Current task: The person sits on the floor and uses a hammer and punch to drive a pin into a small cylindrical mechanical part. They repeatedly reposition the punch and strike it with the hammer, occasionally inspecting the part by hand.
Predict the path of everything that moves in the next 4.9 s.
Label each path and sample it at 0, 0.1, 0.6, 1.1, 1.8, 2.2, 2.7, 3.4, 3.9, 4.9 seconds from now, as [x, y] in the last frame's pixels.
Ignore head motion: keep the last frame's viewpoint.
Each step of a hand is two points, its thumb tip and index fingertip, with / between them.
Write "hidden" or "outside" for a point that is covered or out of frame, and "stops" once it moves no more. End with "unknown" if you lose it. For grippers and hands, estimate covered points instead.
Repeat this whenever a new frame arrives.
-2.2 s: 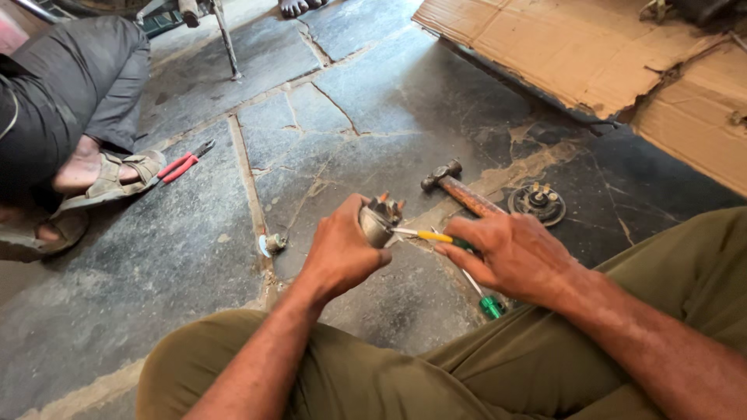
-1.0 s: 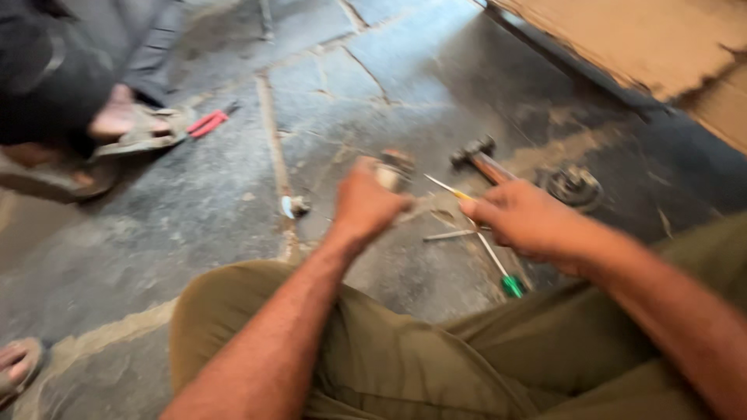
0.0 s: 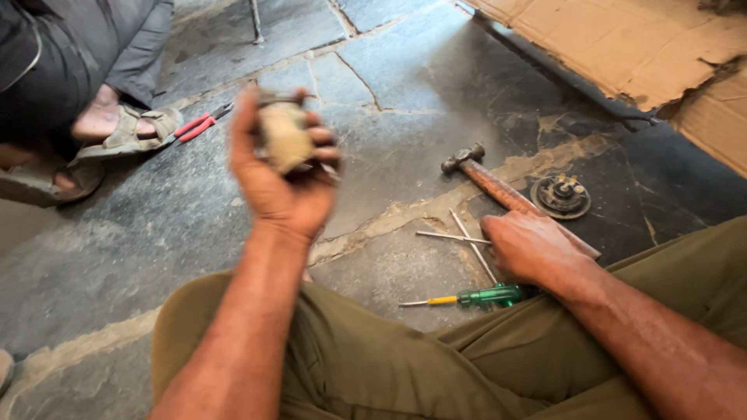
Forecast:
cylindrical metal solenoid: [284, 134] [269, 139] [400, 170] [433, 198] [410, 170] [419, 209] [418, 234] [415, 239] stops
wooden-handled ball-peen hammer: [502, 194] [502, 194] [502, 194] [502, 194] [502, 194] [511, 200] [513, 196] [507, 231] [513, 284] [483, 271]
thin steel punch: [455, 237] [455, 231] [501, 108] [523, 196] [517, 240] [487, 264] stops
left hand: [242, 103]/[300, 97] [231, 105]/[279, 112] [435, 179]/[414, 165] [453, 225]/[433, 181] [445, 187]/[423, 160] [434, 240]/[412, 205] [429, 259]/[410, 232] [417, 268]/[396, 243] [415, 272]/[394, 244] [428, 273]/[397, 253]
right hand: [496, 250]/[499, 243] [489, 238]/[490, 232] [508, 167]/[490, 166] [484, 193]/[473, 183] [500, 225]/[488, 211] [519, 234]/[529, 198] [507, 207]/[521, 221] [495, 253]/[515, 204] [475, 271]/[493, 213] [477, 290]/[485, 255]

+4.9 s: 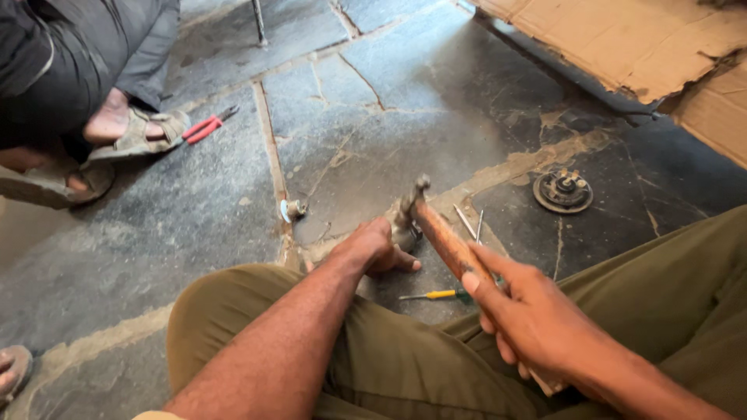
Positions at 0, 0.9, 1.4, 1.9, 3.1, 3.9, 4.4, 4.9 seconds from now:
cylindrical metal solenoid: [402, 234] [413, 176] [391, 155] [390, 155] [427, 221] [429, 247] [430, 249] [438, 246]
wooden-handled ball-peen hammer: [455, 253] [514, 184] [500, 196] stops
thin steel punch: [479, 231] [479, 231] [479, 231] [464, 234] [496, 149] [467, 194] [447, 216] [452, 210]
left hand: [418, 268]/[388, 249] [431, 206]/[416, 183] [418, 159]/[408, 159] [417, 156]/[407, 154] [428, 256]/[413, 215] [431, 273]/[426, 231] [433, 266]/[429, 230] [447, 222]/[448, 212]
right hand: [463, 281]/[472, 247] [527, 218]/[534, 190] [466, 251]/[496, 246] [469, 246]/[496, 252] [499, 140]/[485, 153] [466, 177]/[460, 198] [450, 191]/[460, 210] [441, 188]/[445, 199]

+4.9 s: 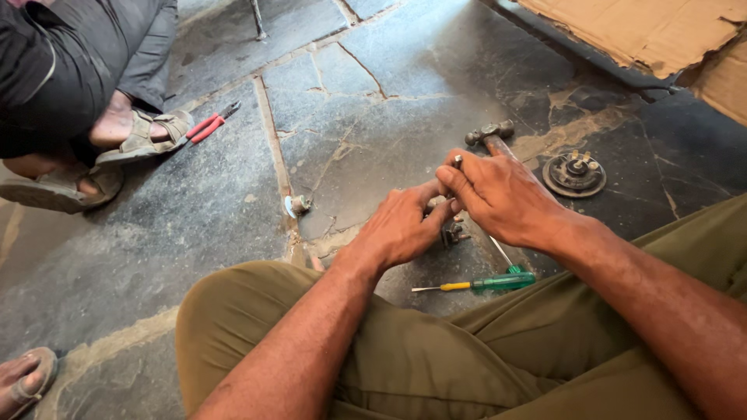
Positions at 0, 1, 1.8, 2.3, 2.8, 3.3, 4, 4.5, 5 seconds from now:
wooden-handled ball-peen hammer: [501, 152] [535, 111] [540, 99] [560, 111] [540, 131] [627, 19] [578, 69] [540, 137] [702, 16]
thin steel punch: [452, 190] [441, 190] [437, 191] [433, 183] [440, 187] [440, 188] [433, 187] [440, 192] [441, 193]
left hand: [451, 206]/[452, 195] [445, 195]/[445, 198] [443, 197]/[443, 197] [443, 190]/[440, 198] [447, 198]/[445, 197] [448, 197]/[448, 196] [442, 195]/[442, 198] [447, 202]/[445, 204] [450, 201]/[443, 208]
right hand: [443, 170]/[448, 182] [531, 140]/[529, 138] [566, 159]/[574, 125] [576, 166]/[575, 115] [555, 180]/[556, 128] [639, 98]/[633, 106] [594, 136]/[590, 68] [555, 185]/[553, 135] [608, 138]/[610, 134]

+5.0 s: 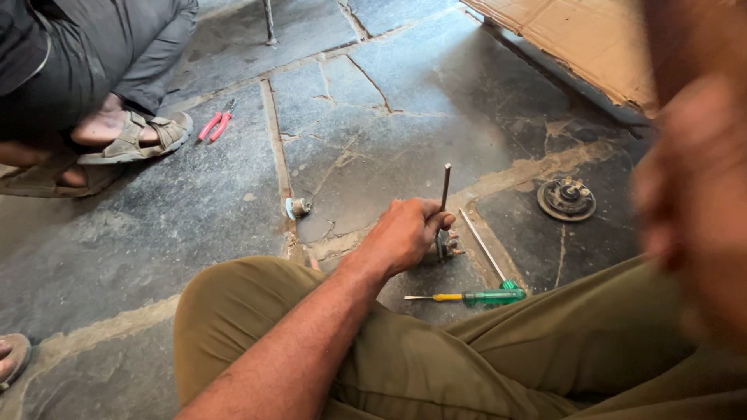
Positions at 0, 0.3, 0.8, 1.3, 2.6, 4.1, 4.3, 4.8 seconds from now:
cylindrical metal solenoid: [437, 245] [434, 242] [428, 242] [430, 244] [444, 246] [423, 197] [421, 200] [423, 242]
wooden-handled ball-peen hammer: [689, 58] [521, 232] [510, 184] [525, 181] [496, 205] stops
thin steel punch: [444, 205] [439, 199] [437, 194] [440, 198] [483, 202] [511, 166] [510, 168] [476, 227]
left hand: [449, 215]/[442, 222] [441, 213]/[444, 214] [443, 214]/[440, 218] [445, 217]/[440, 219] [448, 277]/[430, 257] [441, 198]/[428, 189] [444, 208]/[421, 188] [425, 275]/[406, 234]
right hand: [602, 163]/[604, 160] [544, 260]/[544, 206] [536, 221]/[544, 177] [541, 221]/[542, 179] [473, 173]/[457, 195] [538, 143]/[496, 172] [534, 145]/[497, 174] [477, 252]/[473, 228]

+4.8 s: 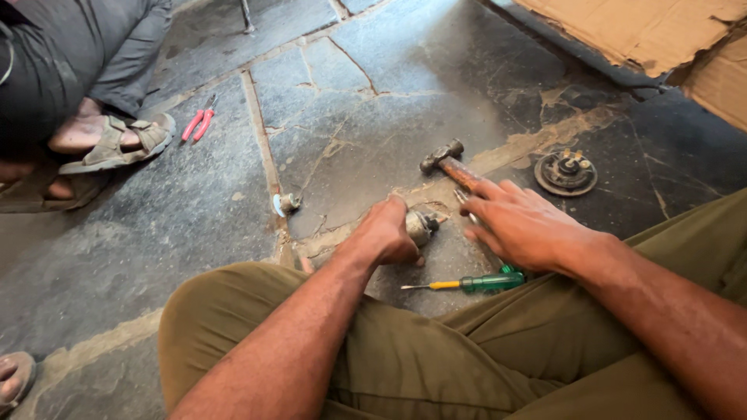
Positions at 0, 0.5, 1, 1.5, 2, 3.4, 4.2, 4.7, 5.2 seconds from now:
cylindrical metal solenoid: [417, 228] [419, 232] [410, 218] [411, 217] [410, 219] [420, 177] [378, 133] [409, 157] [434, 234]
wooden-handled ball-peen hammer: [477, 187] [485, 191] [482, 172] [465, 187] [462, 199] [501, 168] [492, 171] stops
thin steel punch: [469, 210] [480, 207] [480, 207] [480, 207] [480, 207] [480, 207] [480, 207] [486, 176] [464, 175]
left hand: [420, 261]/[399, 220] [417, 267]/[397, 247] [414, 240]/[391, 224] [404, 244]/[391, 226] [406, 249]/[391, 229] [437, 208]/[423, 189] [383, 131]/[399, 128] [431, 175]/[407, 153] [431, 269]/[423, 210]
right hand: [472, 235]/[468, 210] [508, 238]/[510, 194] [479, 185]/[487, 205] [463, 215]/[471, 201] [463, 222]/[470, 212] [511, 192]/[521, 169] [507, 230]/[520, 220] [491, 177]/[501, 172] [470, 145]/[473, 148]

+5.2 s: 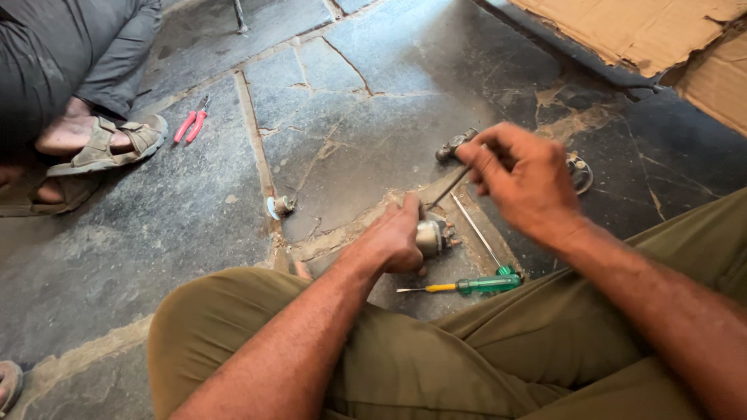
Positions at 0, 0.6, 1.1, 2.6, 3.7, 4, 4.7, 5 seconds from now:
cylindrical metal solenoid: [428, 238] [424, 241] [430, 240] [425, 235] [424, 226] [417, 228] [423, 203] [452, 244]
wooden-handled ball-peen hammer: [482, 175] [482, 175] [482, 175] [555, 132] [525, 150] [484, 161] [465, 184] [465, 184]
thin steel punch: [458, 180] [449, 196] [442, 200] [435, 194] [430, 187] [429, 188] [402, 152] [482, 144]
left hand: [426, 273]/[417, 214] [426, 271]/[416, 218] [440, 216]/[434, 213] [430, 206]/[435, 203] [430, 207]/[426, 203] [423, 251]/[404, 216] [437, 226]/[419, 207] [443, 271]/[437, 237]
right hand: [464, 149]/[467, 152] [446, 171]/[457, 174] [435, 180]/[450, 176] [578, 206]/[592, 128] [534, 195]/[550, 155] [490, 180]/[497, 153] [444, 193]/[452, 135] [477, 148]/[466, 169]

